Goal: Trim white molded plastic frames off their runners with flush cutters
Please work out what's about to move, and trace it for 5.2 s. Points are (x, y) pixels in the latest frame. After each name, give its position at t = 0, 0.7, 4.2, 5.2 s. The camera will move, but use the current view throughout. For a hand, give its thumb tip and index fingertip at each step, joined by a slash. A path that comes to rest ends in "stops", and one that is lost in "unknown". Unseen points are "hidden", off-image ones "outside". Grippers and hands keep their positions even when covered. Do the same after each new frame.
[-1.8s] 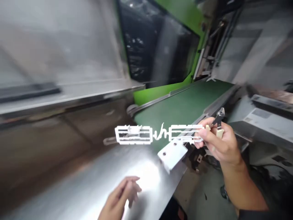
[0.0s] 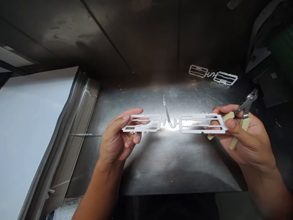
white molded plastic frame: (142, 123) (141, 119) (141, 108) (136, 191)
white plastic runner with attached frame: (191, 123) (189, 121) (170, 131) (151, 151)
flush cutters with cream handles: (242, 112) (237, 112) (210, 122) (187, 139)
left hand: (135, 115)/(141, 111) (122, 108)/(136, 109) (104, 108)/(128, 105) (150, 124)/(162, 132)
right hand: (224, 118)/(224, 111) (214, 114)/(216, 109) (194, 135)/(197, 126) (178, 145)/(175, 141)

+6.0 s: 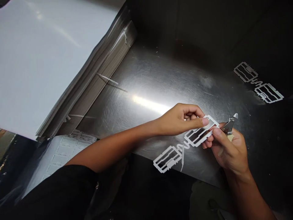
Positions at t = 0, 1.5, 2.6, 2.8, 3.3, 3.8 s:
white molded plastic frame: (168, 159) (189, 111) (193, 117) stops
white plastic runner with attached frame: (195, 136) (227, 97) (237, 115) (237, 116) (235, 117) (213, 100)
flush cutters with cream handles: (228, 127) (273, 126) (210, 129) (210, 130) (210, 130) (206, 129)
left hand: (217, 124)/(206, 124) (205, 106)/(203, 103) (206, 117)/(208, 112) (206, 119)/(208, 113) (206, 119)/(209, 114) (205, 119)/(206, 114)
right hand: (214, 128)/(213, 131) outside/(253, 119) (205, 132)/(200, 133) (206, 133)/(201, 134) (205, 133)/(202, 135) (202, 132)/(204, 140)

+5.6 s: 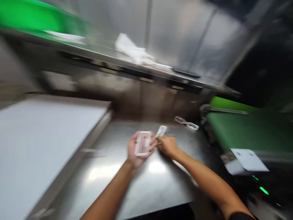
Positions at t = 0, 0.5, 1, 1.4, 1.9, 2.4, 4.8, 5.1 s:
white molded plastic frame: (143, 144) (145, 142) (147, 141) (148, 140) (147, 139) (149, 141) hidden hidden
flush cutters with cream handles: hidden hidden outside (178, 141) (172, 143) (171, 143) hidden hidden

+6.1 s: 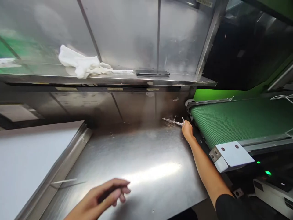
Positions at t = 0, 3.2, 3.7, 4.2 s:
pair of white plastic frames on a runner: (174, 122) (152, 145) (150, 146) (148, 146)
left hand: (122, 181)/(126, 178) (117, 149)/(129, 144) (132, 152)/(128, 143) (128, 155)/(127, 143)

